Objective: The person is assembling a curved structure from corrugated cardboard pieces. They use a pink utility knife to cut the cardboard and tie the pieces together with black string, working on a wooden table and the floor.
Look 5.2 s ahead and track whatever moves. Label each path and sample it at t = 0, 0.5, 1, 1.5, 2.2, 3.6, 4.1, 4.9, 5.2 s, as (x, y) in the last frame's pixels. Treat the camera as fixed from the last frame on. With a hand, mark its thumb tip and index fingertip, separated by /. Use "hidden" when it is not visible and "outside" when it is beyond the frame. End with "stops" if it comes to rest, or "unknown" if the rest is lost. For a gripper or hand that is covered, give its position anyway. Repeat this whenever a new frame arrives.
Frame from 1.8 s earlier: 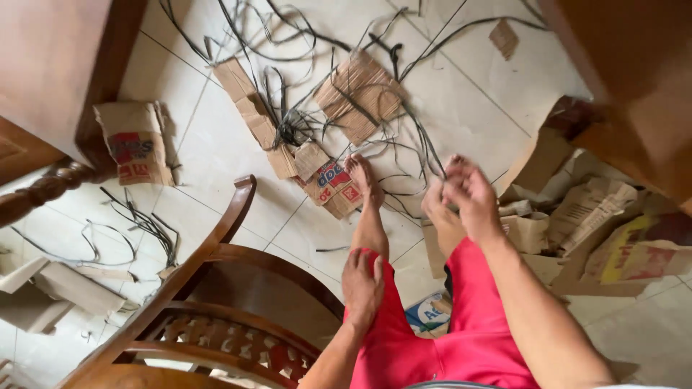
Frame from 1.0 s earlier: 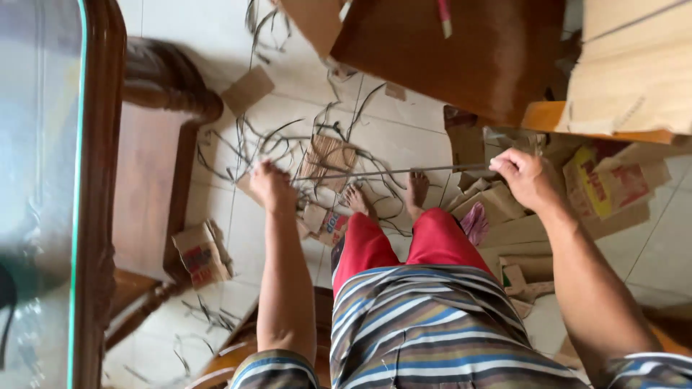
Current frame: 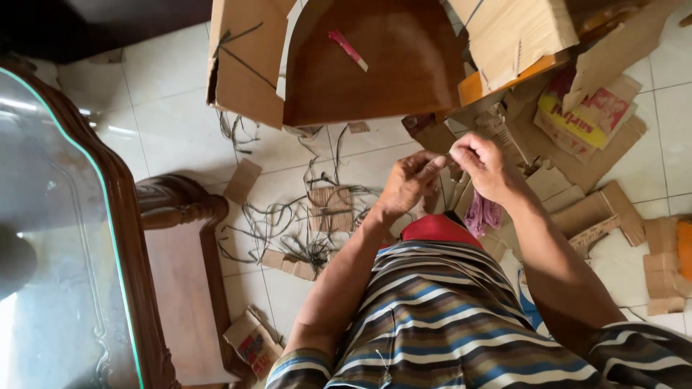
black string: (448, 160) (539, 90) (519, 48) (414, 68) (555, 73) (451, 84) (533, 40) (494, 35) (477, 33)
left hand: (443, 157)/(448, 164) (481, 113)/(477, 123) (443, 85)/(440, 97) (395, 83)/(402, 90) (445, 60)/(448, 67) (436, 88)/(434, 91) (480, 47)/(479, 62) outside/(536, 9) outside
right hand: (453, 151)/(450, 154) (632, 48)/(624, 62) (602, 8)/(600, 11) (610, 14)/(602, 17) (604, 49)/(598, 52) (464, 72)/(458, 75) (570, 15)/(570, 32) (563, 10)/(557, 35) (533, 51)/(532, 57)

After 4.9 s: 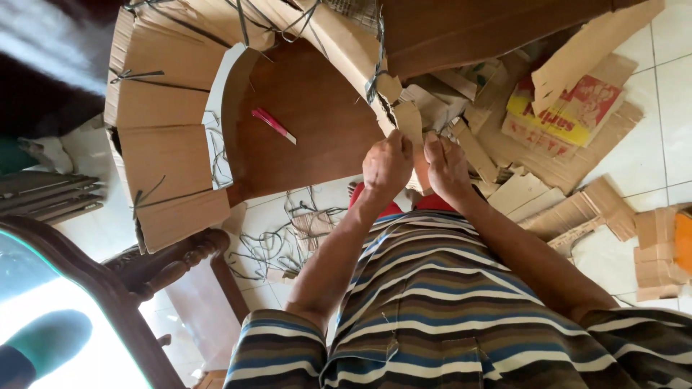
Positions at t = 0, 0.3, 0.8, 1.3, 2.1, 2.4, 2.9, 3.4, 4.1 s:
black string: (384, 148) (363, 154) (453, 125) (446, 115) (431, 118) (453, 137) (431, 124) (428, 130) (423, 137)
left hand: (408, 141)/(402, 148) (442, 120)/(438, 124) (513, 48)/(498, 6) (430, 126)/(426, 127) (433, 129)/(427, 137) (431, 127)/(425, 138) (435, 115)/(424, 125) (423, 103)/(417, 110) (420, 145)/(423, 148)
right hand: (433, 141)/(432, 162) (431, 150)/(430, 156) (435, 118)/(445, 136) (465, 126)/(461, 121) (433, 136)/(436, 145) (500, 150)/(508, 167) (417, 138)/(433, 110) (416, 139)/(419, 136) (422, 139)/(422, 150)

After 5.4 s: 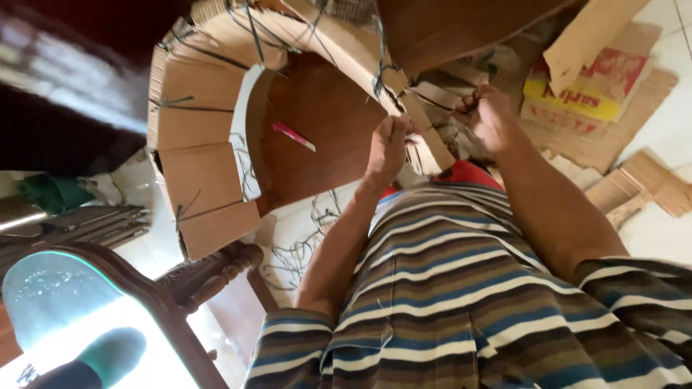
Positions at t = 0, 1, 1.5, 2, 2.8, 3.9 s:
black string: (430, 102) (441, 106) (442, 107) (440, 105) (382, 120) (378, 131)
left hand: (405, 116)/(411, 131) (438, 120)/(438, 117) (442, 118)/(435, 122) (440, 120)/(436, 122) (369, 128)/(350, 97) (376, 136)/(400, 143)
right hand: (477, 90)/(479, 92) (458, 109)/(453, 94) (454, 124)/(453, 129) (449, 112)/(445, 113) (390, 118)/(387, 115) (386, 114)/(377, 108)

